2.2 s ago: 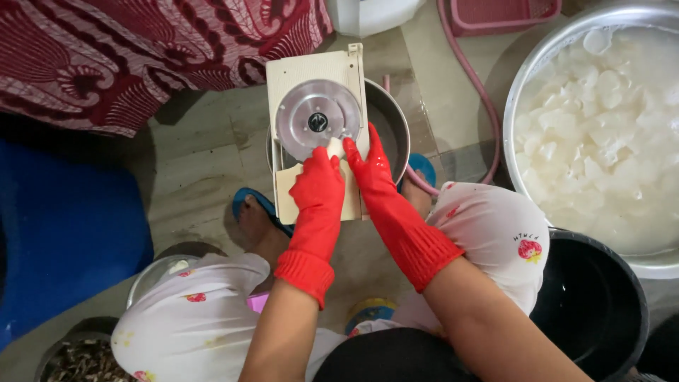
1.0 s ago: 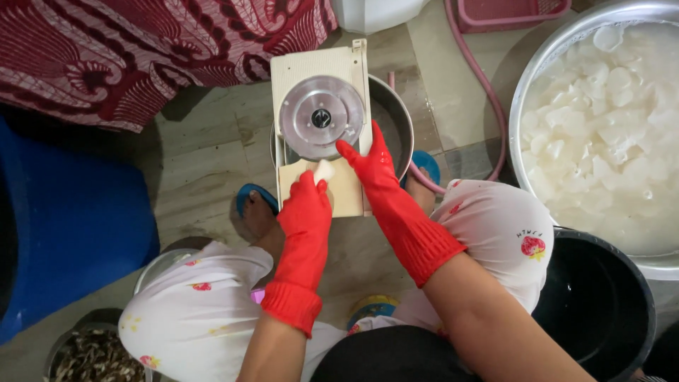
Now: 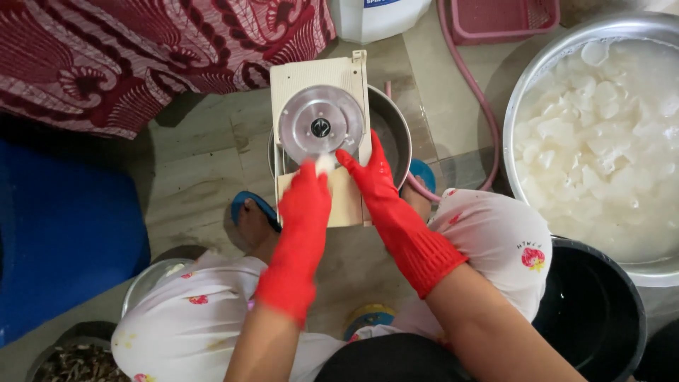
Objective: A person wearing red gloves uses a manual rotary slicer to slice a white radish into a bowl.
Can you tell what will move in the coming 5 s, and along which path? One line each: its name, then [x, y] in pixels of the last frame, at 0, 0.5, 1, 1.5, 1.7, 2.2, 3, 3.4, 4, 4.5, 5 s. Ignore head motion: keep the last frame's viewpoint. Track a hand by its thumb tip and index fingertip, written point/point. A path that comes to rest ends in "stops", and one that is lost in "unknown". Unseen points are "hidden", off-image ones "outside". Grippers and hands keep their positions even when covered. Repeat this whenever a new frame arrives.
small white radish stub: [325, 164] [321, 182] [322, 173] [323, 150] [322, 174] [320, 176] [317, 186] [330, 142] [322, 182] [327, 158] [327, 166]
left hand: [322, 173]/[316, 174] [325, 194]/[313, 196] [325, 186]/[313, 185] [326, 161]/[316, 159] [326, 183]/[316, 178] [322, 187]/[311, 182] [322, 194]/[310, 191] [329, 149]/[318, 150] [325, 187]/[315, 198] [333, 161]/[321, 169] [335, 169]/[324, 177]

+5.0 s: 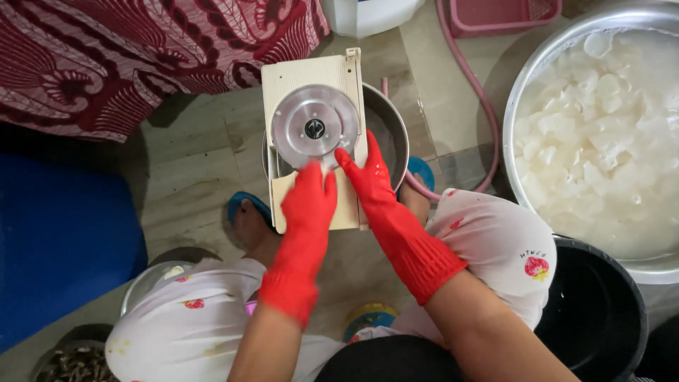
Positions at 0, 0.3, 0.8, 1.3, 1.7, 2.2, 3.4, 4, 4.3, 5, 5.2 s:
small white radish stub: [324, 168] [316, 133] [318, 139] [321, 172] [322, 163] [323, 184] hidden hidden hidden hidden hidden
left hand: [332, 171]/[321, 179] [322, 135]/[311, 138] [327, 145]/[315, 153] [331, 173]/[320, 191] [327, 164]/[319, 186] [330, 189]/[321, 207] [322, 138]/[307, 109] [327, 170]/[318, 143] [319, 131]/[311, 105] [326, 187]/[318, 157] [321, 131]/[310, 101]

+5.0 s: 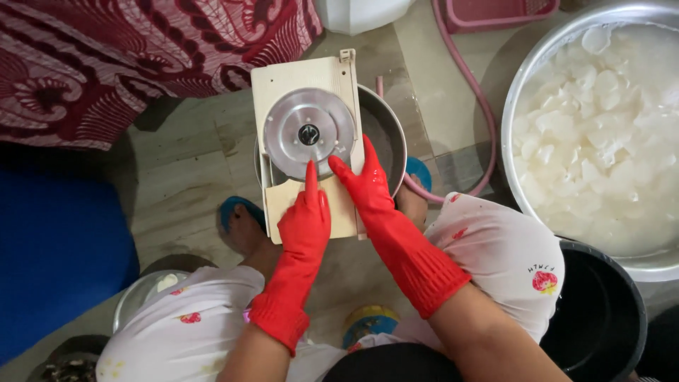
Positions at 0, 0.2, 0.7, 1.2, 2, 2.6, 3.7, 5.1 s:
cream slicer with round metal disc: [309, 149] [308, 147] [310, 147] [310, 146] [312, 147] [328, 135] [336, 130] [336, 130]
left hand: [320, 193]/[311, 163] [314, 135]/[303, 104] [319, 135]/[310, 102] [317, 140]/[310, 107] [269, 142]/[259, 122] [308, 160]/[293, 139] [291, 155]/[293, 141] [146, 126]/[144, 85]
right hand: [326, 155]/[360, 135] [324, 156]/[359, 135] [326, 157]/[361, 134] [326, 155]/[361, 134] [329, 156]/[365, 132] [311, 186]/[309, 167] [328, 178]/[321, 166] [518, 277]/[563, 280]

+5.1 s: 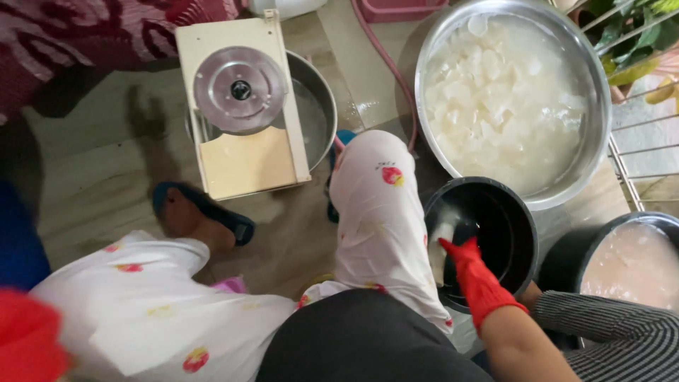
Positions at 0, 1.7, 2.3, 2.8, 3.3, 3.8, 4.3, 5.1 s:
long peeled white radish: [440, 246] [496, 192] [253, 89] [222, 161] [249, 187] [258, 184] [243, 213] [238, 203]
cream slicer with round metal disc: [243, 106] [232, 110] [235, 126] [232, 123] [230, 116] [236, 112] [229, 125] [232, 128]
left hand: [14, 103]/[11, 62] [255, 144]/[233, 119] [259, 137]/[239, 118] [228, 156]/[219, 160] [232, 187]/[279, 197] [284, 212]/[250, 201] [259, 246]/[232, 228] [266, 231]/[237, 206]
right hand: [436, 240]/[471, 238] [514, 228]/[488, 228] [262, 136]/[268, 85] [258, 176]/[259, 154] [241, 148]/[247, 133] [241, 143]/[256, 126] [252, 144]/[244, 127] [253, 134]/[252, 124]

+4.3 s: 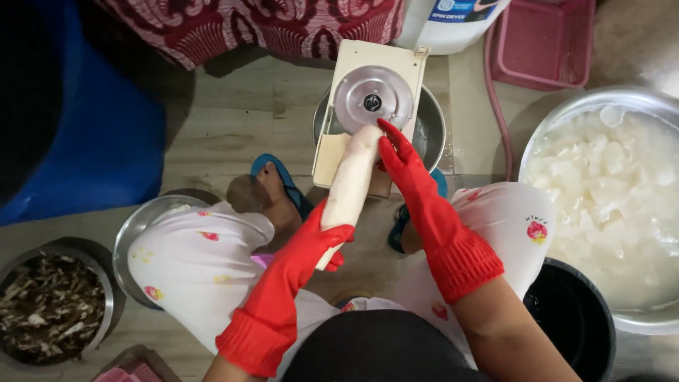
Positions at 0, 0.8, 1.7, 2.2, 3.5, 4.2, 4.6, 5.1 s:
long peeled white radish: [349, 193] [357, 183] [364, 165] [363, 174] [355, 187] [364, 176] [365, 159] [364, 163]
left hand: [354, 225]/[332, 202] [376, 215]/[369, 185] [374, 212]/[372, 187] [369, 212]/[360, 185] [360, 219]/[346, 190] [367, 206]/[363, 186] [366, 199]/[353, 168] [367, 207]/[355, 174]
right hand: [383, 141]/[381, 124] [390, 133]/[389, 125] [388, 144]/[414, 129] [393, 136]/[417, 129] [388, 140]/[412, 129] stops

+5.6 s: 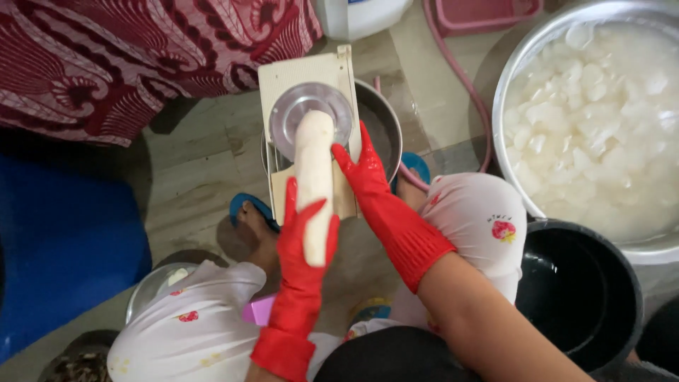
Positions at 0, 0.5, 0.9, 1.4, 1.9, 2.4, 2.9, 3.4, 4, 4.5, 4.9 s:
long peeled white radish: [314, 185] [269, 214] [287, 225] [281, 223] [294, 222] [305, 236] [308, 232] [306, 229] [306, 195] [306, 202] [305, 220]
left hand: [336, 227]/[322, 205] [238, 236]/[254, 216] [291, 267]/[277, 232] [254, 263]/[254, 236] [294, 284]/[274, 242] [306, 297]/[294, 255] [309, 300]/[297, 258] [310, 297]/[297, 258] [310, 259]/[295, 223] [309, 265]/[294, 228] [308, 288]/[294, 252]
right hand: [336, 152]/[362, 125] [337, 173]/[316, 144] [336, 172]/[313, 139] [305, 185]/[302, 185] [302, 184]/[298, 179] [335, 148]/[362, 123] stops

